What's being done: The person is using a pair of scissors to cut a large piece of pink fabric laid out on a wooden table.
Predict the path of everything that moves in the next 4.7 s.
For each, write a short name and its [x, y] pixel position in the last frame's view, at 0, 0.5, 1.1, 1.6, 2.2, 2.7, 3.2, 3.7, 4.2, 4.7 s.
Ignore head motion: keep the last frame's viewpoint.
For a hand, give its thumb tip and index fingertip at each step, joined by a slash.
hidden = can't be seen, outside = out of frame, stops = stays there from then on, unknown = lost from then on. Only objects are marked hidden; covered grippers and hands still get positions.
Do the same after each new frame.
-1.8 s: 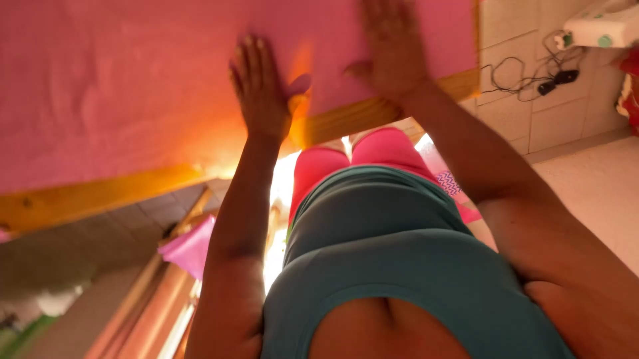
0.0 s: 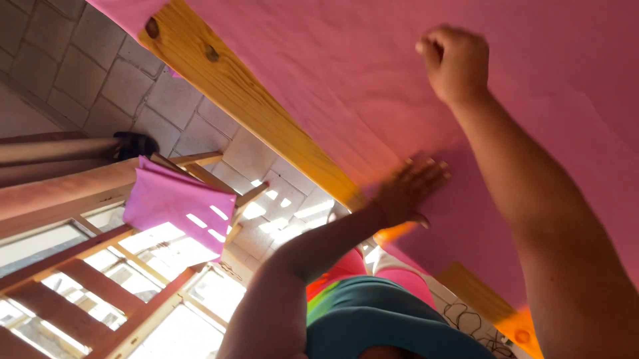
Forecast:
black-handled scissors: hidden hidden outside [441, 239] [527, 293] [518, 268] [519, 271] [520, 272] [512, 263] [511, 259]
left hand: [430, 231]/[448, 176] [436, 224]/[457, 177] [413, 186]/[413, 149] [454, 235]/[458, 241] [467, 270]/[463, 263] [457, 261]/[464, 251] [458, 261]/[464, 250] [453, 259]/[461, 247] [458, 263]/[464, 248] [458, 265]/[463, 249]

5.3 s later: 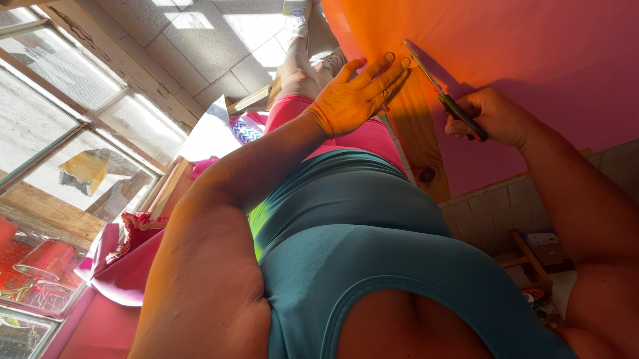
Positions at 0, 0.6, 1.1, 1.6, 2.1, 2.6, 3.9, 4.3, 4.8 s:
black-handled scissors: [445, 99] [445, 95] [442, 91] [437, 93] [394, 118] [377, 100] [378, 96] [382, 88] [385, 78]
left hand: [391, 100]/[406, 72] [392, 100]/[407, 72] [390, 98]/[408, 71] [387, 96]/[406, 72] [360, 34]/outside [355, 74]/[382, 54] [341, 75]/[372, 57] stops
right hand: [445, 130]/[452, 133] [446, 125]/[451, 128] [443, 122]/[449, 124] [434, 124]/[437, 121] [384, 147]/[388, 154] [357, 127]/[356, 128] [358, 120]/[360, 126] [362, 113]/[360, 123] [363, 106]/[365, 112]

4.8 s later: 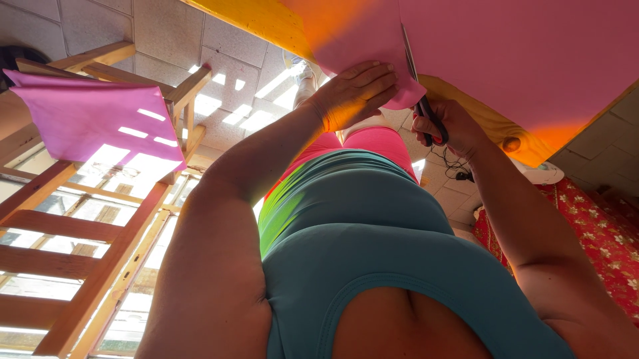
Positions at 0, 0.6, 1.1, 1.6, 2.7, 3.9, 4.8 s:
black-handled scissors: [418, 90] [417, 84] [414, 79] [410, 71] [405, 54] [401, 42] [396, 15]
left hand: [382, 110]/[399, 87] [381, 113]/[398, 87] [380, 114]/[398, 86] [375, 114]/[395, 89] [372, 102]/[382, 77] [343, 103]/[375, 39] [347, 103]/[375, 42]
right hand: [412, 123]/[417, 124] [408, 112]/[411, 122] [404, 107]/[410, 120] [397, 99]/[402, 113] [395, 82]/[398, 101] [389, 67]/[391, 86] [381, 39]/[382, 66]

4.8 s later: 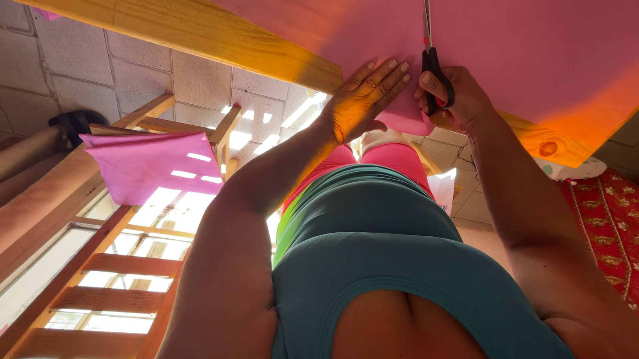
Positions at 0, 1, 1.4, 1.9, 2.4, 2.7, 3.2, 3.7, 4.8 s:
black-handled scissors: [429, 52] [425, 34] [425, 29] [426, 20] [428, 17] [423, 21] [425, 19] [422, 10] outside
left hand: [387, 129]/[410, 75] [387, 131]/[409, 77] [390, 133]/[409, 76] [376, 40]/outside [350, 63]/outside [350, 64]/outside [352, 65]/outside [352, 64]/outside [351, 67]/outside
right hand: [419, 74]/[420, 95] [415, 52]/[411, 78] [412, 45]/[412, 74] [413, 36]/[412, 66] [410, 44]/[414, 71] [408, 44]/[415, 70] [410, 43]/[414, 74] [407, 31]/[402, 67] [399, 15]/[393, 44]

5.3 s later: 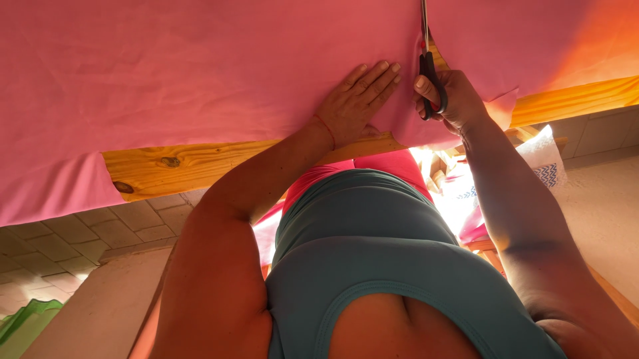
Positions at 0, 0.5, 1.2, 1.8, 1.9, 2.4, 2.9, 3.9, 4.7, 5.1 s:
black-handled scissors: [426, 56] [424, 46] [419, 36] [414, 22] [412, 21] [407, 18] outside outside outside outside
left hand: [384, 130]/[399, 76] [391, 134]/[393, 85] [362, 145]/[387, 98] [337, 142]/[367, 90] [337, 142]/[366, 90] [339, 139]/[365, 91] stops
right hand: [415, 79]/[421, 98] [413, 67]/[413, 86] [406, 54]/[407, 81] [401, 37]/[391, 67] [397, 35]/[388, 65] [387, 33]/[382, 65] [395, 13]/[393, 35] outside/[387, 34] outside/[392, 11] outside/[389, 4]

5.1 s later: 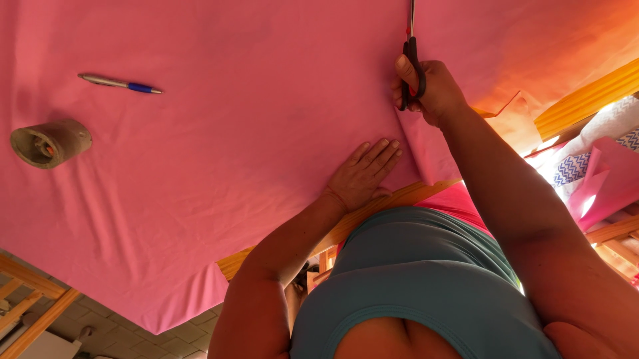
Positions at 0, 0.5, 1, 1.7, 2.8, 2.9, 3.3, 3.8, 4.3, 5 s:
black-handled scissors: [410, 43] [407, 32] [405, 18] [405, 10] outside outside outside outside outside outside
right hand: [396, 55]/[396, 88] [392, 43]/[392, 78] [390, 27]/[384, 63] [390, 17]/[384, 57] outside/[388, 42] outside/[390, 36] outside/[390, 31] outside/[391, 19] outside/[392, 17] outside/[393, 9]

